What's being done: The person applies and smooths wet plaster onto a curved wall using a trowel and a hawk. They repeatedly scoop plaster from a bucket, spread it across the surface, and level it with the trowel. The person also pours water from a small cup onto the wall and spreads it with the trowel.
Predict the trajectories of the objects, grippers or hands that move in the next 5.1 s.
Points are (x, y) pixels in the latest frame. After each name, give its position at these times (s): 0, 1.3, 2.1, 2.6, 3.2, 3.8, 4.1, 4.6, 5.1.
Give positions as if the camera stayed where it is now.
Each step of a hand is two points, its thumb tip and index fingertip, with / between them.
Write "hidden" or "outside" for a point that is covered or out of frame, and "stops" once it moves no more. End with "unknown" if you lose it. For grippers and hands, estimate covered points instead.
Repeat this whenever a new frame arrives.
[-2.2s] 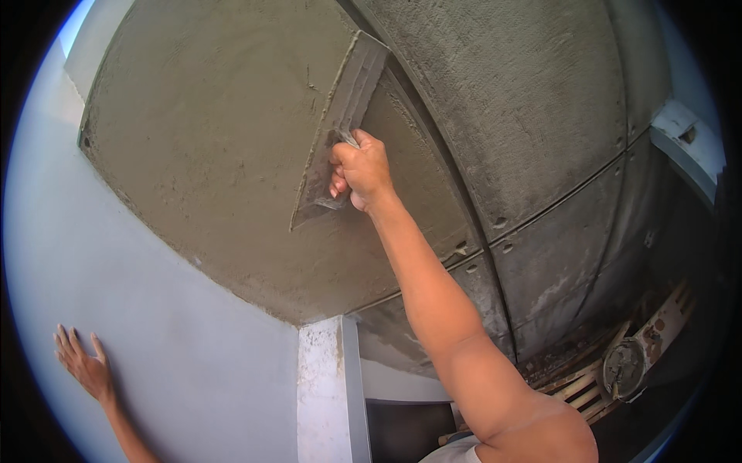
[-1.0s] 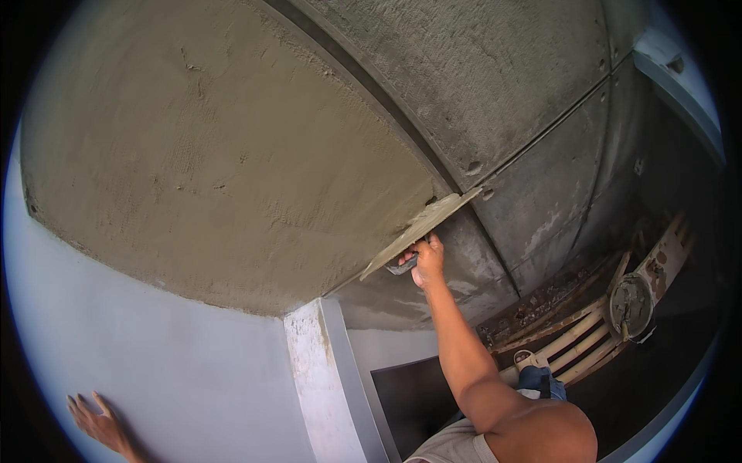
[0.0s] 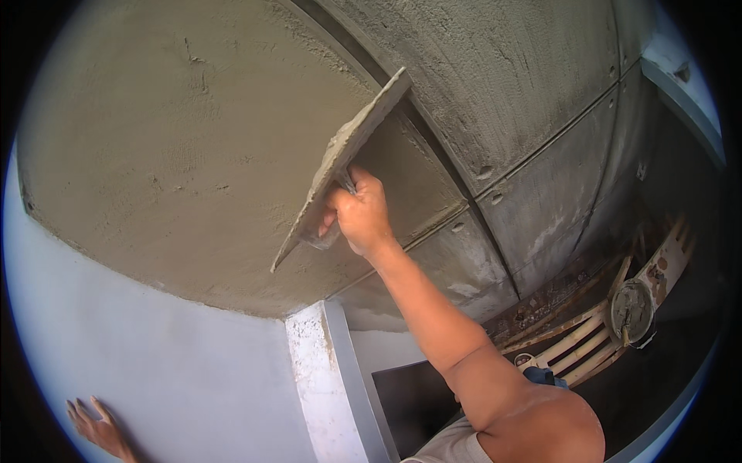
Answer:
large rectangular plastering trowel: (340, 166) (418, 200) (159, 52) (281, 91) (364, 142) (142, 17) (115, 3) (82, 25) (72, 117)
right hand: (333, 194)/(323, 182) (432, 193)/(420, 208) (144, 37)/(171, 56) (276, 111)/(309, 101) (366, 135)/(368, 159) outside/(154, 14) unknown

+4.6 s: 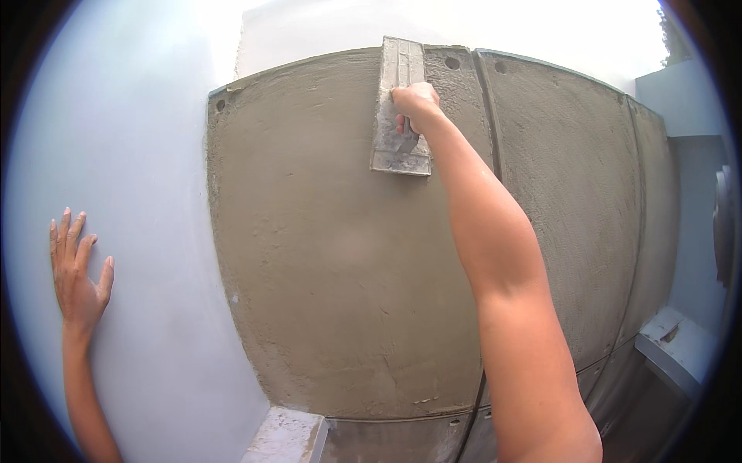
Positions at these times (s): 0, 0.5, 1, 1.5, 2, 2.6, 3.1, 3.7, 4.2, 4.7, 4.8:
large rectangular plastering trowel: (401, 108) (345, 151) (426, 90) (415, 38) (437, 31) (464, 32) (494, 38) (427, 67) (495, 68) (489, 50) (519, 58)
left hand: (93, 257)/(87, 240) (155, 214)/(145, 209) (159, 208)/(148, 204) (151, 213)/(142, 210) (150, 216)/(140, 215) (154, 216)/(144, 220) stops
right hand: (396, 95)/(401, 105) (338, 144)/(363, 146) (403, 73)/(428, 77) (389, 28)/(408, 30) (415, 13)/(433, 17) (459, 8)/(465, 21) (491, 22)/(505, 30) (422, 60)/(443, 63) (497, 57)/(507, 72) (487, 38)/(503, 51) (509, 45)/(521, 59)

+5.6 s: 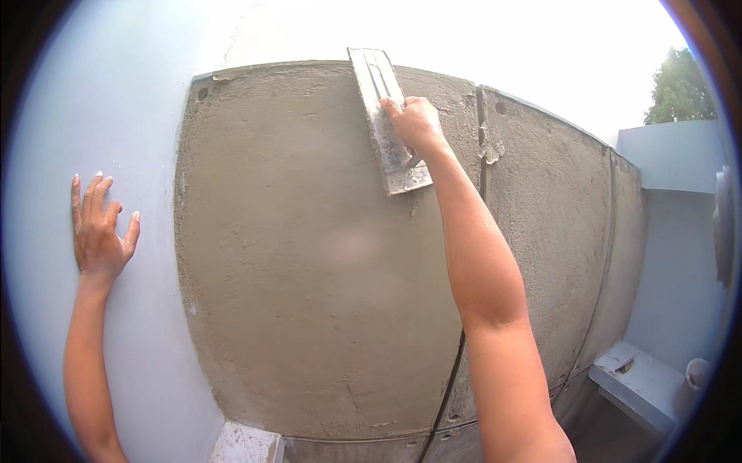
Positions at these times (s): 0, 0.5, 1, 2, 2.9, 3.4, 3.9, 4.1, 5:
large rectangular plastering trowel: (388, 122) (346, 149) (285, 139) (269, 149) (514, 165) (529, 185) (383, 212) (408, 222) (307, 385)
right hand: (385, 105)/(400, 117) (342, 143)/(366, 149) (279, 130)/(301, 133) (255, 145)/(276, 143) (511, 158)/(527, 167) (529, 182)/(539, 193) (378, 208)/(396, 215) (405, 212)/(422, 215) (310, 404)/(326, 393)

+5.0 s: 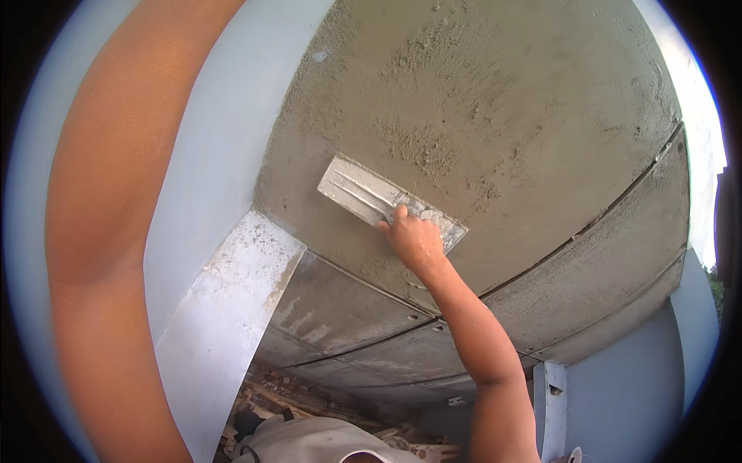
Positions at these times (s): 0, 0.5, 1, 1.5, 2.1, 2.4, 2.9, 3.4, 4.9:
large rectangular plastering trowel: (392, 206) (406, 434) (400, 408) (377, 368) (302, 361) (319, 380) (319, 392) (344, 401) (372, 418)
right hand: (382, 228)/(405, 224) (405, 428)/(406, 426) (402, 412)/(404, 415) (368, 370)/(348, 371) (317, 380)/(310, 378) (360, 448)/(359, 450) outside outside (381, 442)/(373, 443)

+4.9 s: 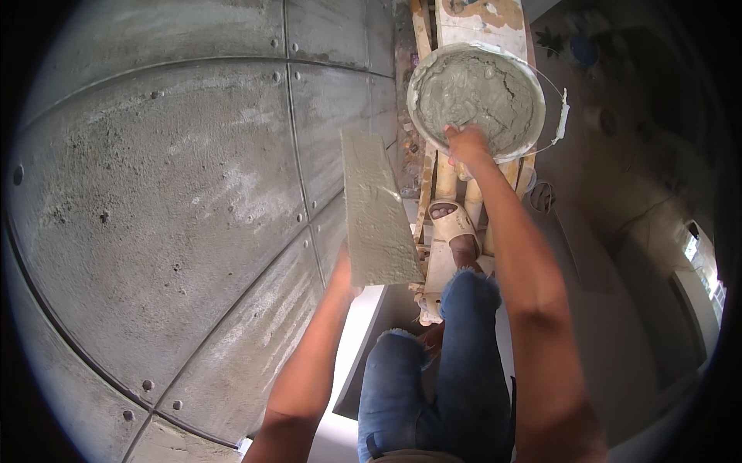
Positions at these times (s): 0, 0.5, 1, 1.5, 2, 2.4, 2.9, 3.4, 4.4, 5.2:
large rectangular plastering trowel: (377, 212) (406, 126) (424, 116) (317, 332) outside outside (242, 461) outside (249, 460) (214, 454)
small wooden-handled scoop trowel: (465, 125) (481, 156) (520, 155) (496, 132) hidden hidden hidden hidden hidden hidden
left hand: (360, 232)/(372, 228) (418, 158)/(425, 155) (433, 157)/(443, 155) (346, 386)/(364, 359) outside/(279, 461) outside (240, 446)/(239, 436) (275, 462)/(274, 455) (282, 459)/(284, 455) (281, 460)/(284, 457)
right hand: (449, 129)/(453, 138) (485, 204)/(492, 177) (521, 216)/(525, 173) (501, 181)/(514, 158) (396, 298)/(406, 285) outside outside outside outside/(250, 457) (222, 454)/(208, 455)

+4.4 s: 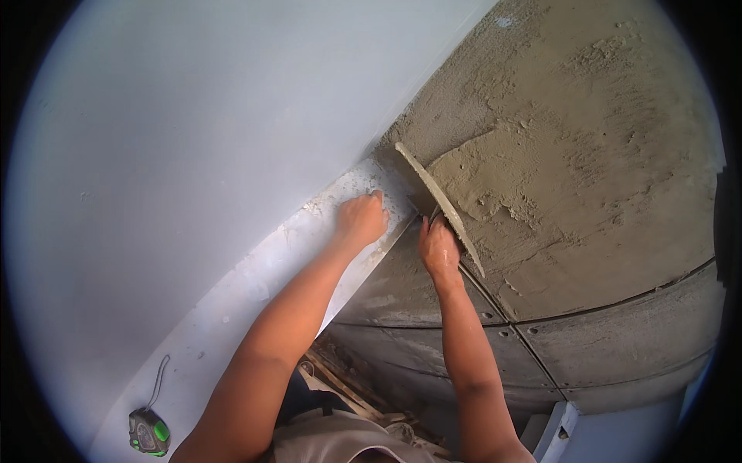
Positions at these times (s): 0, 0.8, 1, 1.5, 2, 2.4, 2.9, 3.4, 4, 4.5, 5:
large rectangular plastering trowel: (438, 206) (495, 282) (469, 276) (632, 242) (470, 138) (531, 183) (436, 187) (484, 149) (507, 162) (424, 193) (484, 142)
left hand: (384, 213)/(375, 204) (385, 208)/(374, 201) (384, 209)/(374, 201) (384, 207)/(373, 200) (378, 192)/(371, 192) (383, 202)/(376, 200) (399, 185)/(395, 181) (396, 190)/(393, 185) (395, 188)/(394, 184) (412, 190)/(401, 174) (485, 142)/(462, 116)
right hand: (425, 218)/(438, 220) (487, 292)/(501, 279) (458, 289)/(470, 278) (600, 250)/(608, 249) (441, 150)/(431, 150) (517, 186)/(504, 190) (422, 210)/(437, 211) (466, 167)/(481, 177) (485, 187)/(504, 172) (411, 216)/(423, 216) (470, 175)/(479, 166)

